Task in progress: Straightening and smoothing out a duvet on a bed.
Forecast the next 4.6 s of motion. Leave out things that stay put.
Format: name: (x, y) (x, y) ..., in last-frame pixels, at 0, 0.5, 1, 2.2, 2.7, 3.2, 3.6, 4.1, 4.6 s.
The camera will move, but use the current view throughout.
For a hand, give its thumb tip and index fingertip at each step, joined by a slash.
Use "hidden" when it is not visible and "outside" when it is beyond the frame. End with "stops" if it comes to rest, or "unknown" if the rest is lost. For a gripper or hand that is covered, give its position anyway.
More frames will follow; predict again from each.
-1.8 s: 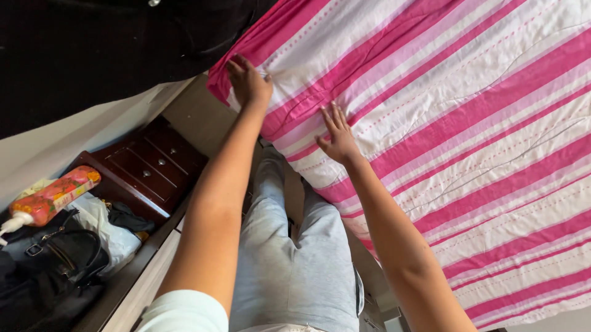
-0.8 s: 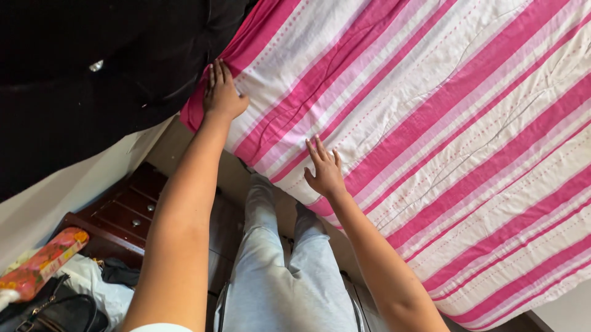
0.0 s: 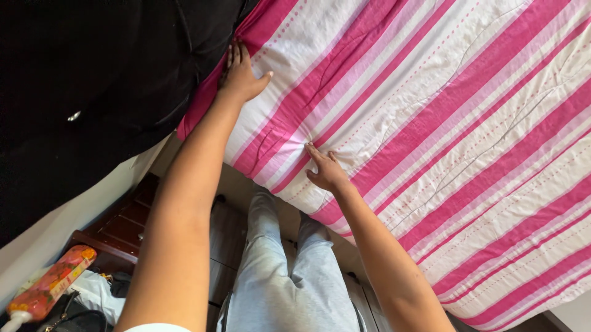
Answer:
pink and white striped duvet: (457, 97) (447, 111) (454, 117) (448, 105) (456, 90) (437, 103) (454, 96) (467, 117) (446, 141)
left hand: (270, 76)/(240, 40) (294, 48)/(275, 12) unknown
right hand: (308, 172)/(307, 142) (311, 162)/(308, 141) (334, 162)/(336, 142) (394, 153)/(416, 146) (391, 79)/(417, 63) (381, 86)/(412, 72) (283, 136)/(292, 111) (352, 196)/(358, 191) (380, 224)/(386, 230)

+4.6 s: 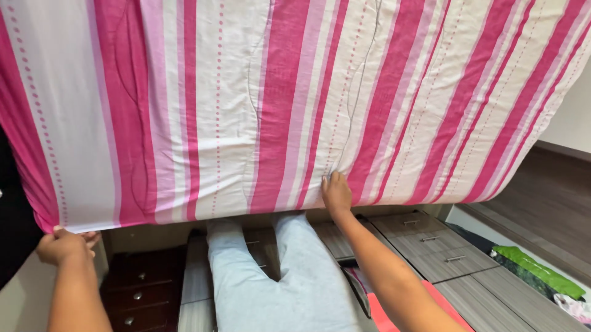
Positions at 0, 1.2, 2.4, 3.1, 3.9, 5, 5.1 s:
pink and white striped duvet: (295, 78) (297, 71) (307, 68) (299, 19) stops
left hand: (59, 229)/(70, 232) (49, 190)/(53, 202) (98, 194)/(53, 195) (191, 255)/(178, 243) (132, 289)/(124, 285) (265, 261)/(255, 256) (280, 253)/(268, 249)
right hand: (322, 180)/(332, 181) (284, 198)/(280, 197) (339, 202)/(330, 206) (297, 229)/(295, 232) (295, 262)/(291, 260) (376, 255)/(370, 254) (376, 258)/(369, 257)

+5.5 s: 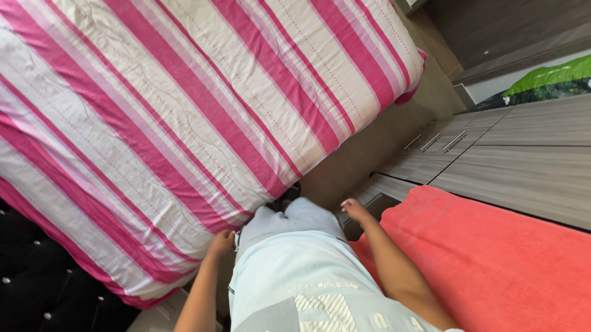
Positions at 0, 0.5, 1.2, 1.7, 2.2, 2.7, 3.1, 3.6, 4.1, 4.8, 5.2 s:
left hand: (233, 229)/(232, 232) (246, 218)/(242, 219) (349, 136)/(344, 141) (355, 111)/(351, 116) (392, 154)/(395, 155) (378, 185)/(380, 187) (344, 199)/(344, 201) (327, 223)/(329, 226) (271, 284)/(274, 284) (171, 322)/(175, 319) outside/(138, 324)
right hand: (343, 201)/(340, 204) (371, 166)/(368, 168) (450, 102)/(445, 108) (451, 84)/(446, 90) (440, 48)/(442, 52) (396, 88)/(393, 90) (361, 131)/(355, 130) (309, 167)/(303, 163) (253, 192)/(252, 187) (198, 244)/(195, 228) (151, 252)/(148, 233)

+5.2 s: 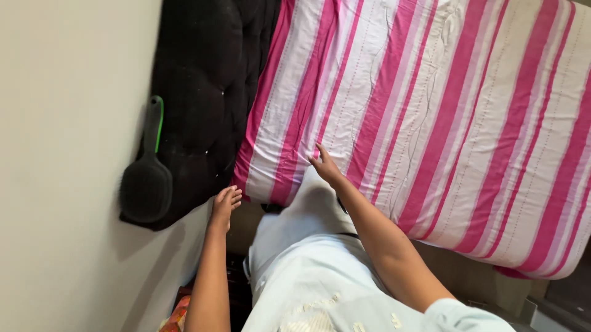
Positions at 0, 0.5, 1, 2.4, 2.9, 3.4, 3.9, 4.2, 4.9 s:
pink and white striped duvet: (429, 101) (429, 101) (382, 61) (379, 56) (390, 67) (400, 96) (398, 108) (399, 110) (379, 106)
left hand: (233, 189)/(237, 187) (271, 154)/(261, 148) (277, 147)/(250, 132) (255, 147)/(246, 146) (249, 169)/(244, 164) (247, 197)/(240, 187) (249, 229)/(243, 221) (261, 228)/(253, 221) (239, 178)/(234, 180)
right hand: (310, 159)/(318, 144) (300, 111)/(303, 106) (291, 16)/(284, 15) (281, 33)/(275, 35) (261, 104)/(263, 92) (264, 193)/(269, 178) (288, 194)/(294, 181) (308, 195)/(313, 184) (322, 178)/(331, 173)

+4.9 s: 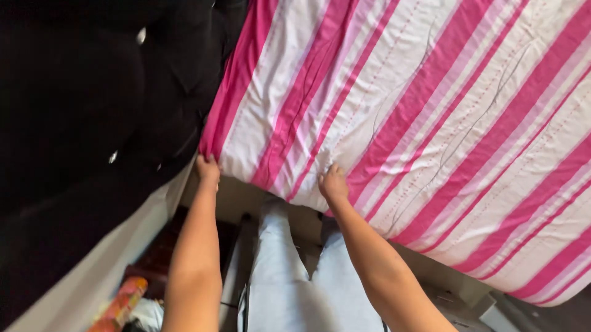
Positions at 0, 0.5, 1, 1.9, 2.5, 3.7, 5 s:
pink and white striped duvet: (429, 97) (432, 105) (434, 120) (454, 148) (473, 117) stops
left hand: (209, 151)/(203, 150) (206, 145)/(197, 158) (212, 154)/(200, 164) (323, 173)/(320, 158) (288, 240)/(283, 235) (301, 240)/(294, 236) (418, 247)/(410, 239)
right hand: (319, 173)/(333, 167) (327, 171)/(333, 168) (343, 171)/(346, 174) (402, 242)/(393, 245) (394, 275)/(393, 270) (356, 277)/(355, 274) (426, 303)/(420, 300)

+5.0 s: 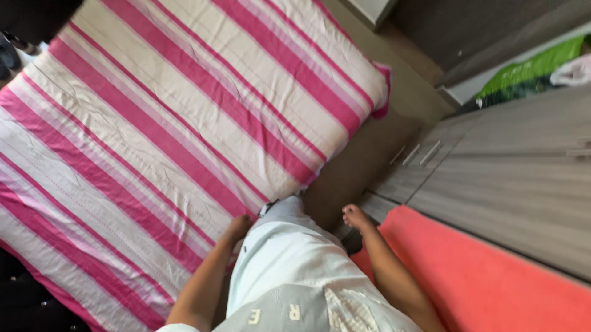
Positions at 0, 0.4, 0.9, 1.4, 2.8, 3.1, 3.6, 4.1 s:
left hand: (251, 219)/(250, 219) (276, 187)/(275, 191) (329, 163)/(326, 166) (361, 144)/(356, 148) (416, 59)/(417, 65) (373, 44)/(376, 49) (360, 39)/(366, 37) (325, 2)/(332, 7)
right hand: (344, 206)/(341, 208) (359, 165)/(358, 168) (408, 116)/(406, 116) (421, 62)/(417, 64) outside outside outside outside

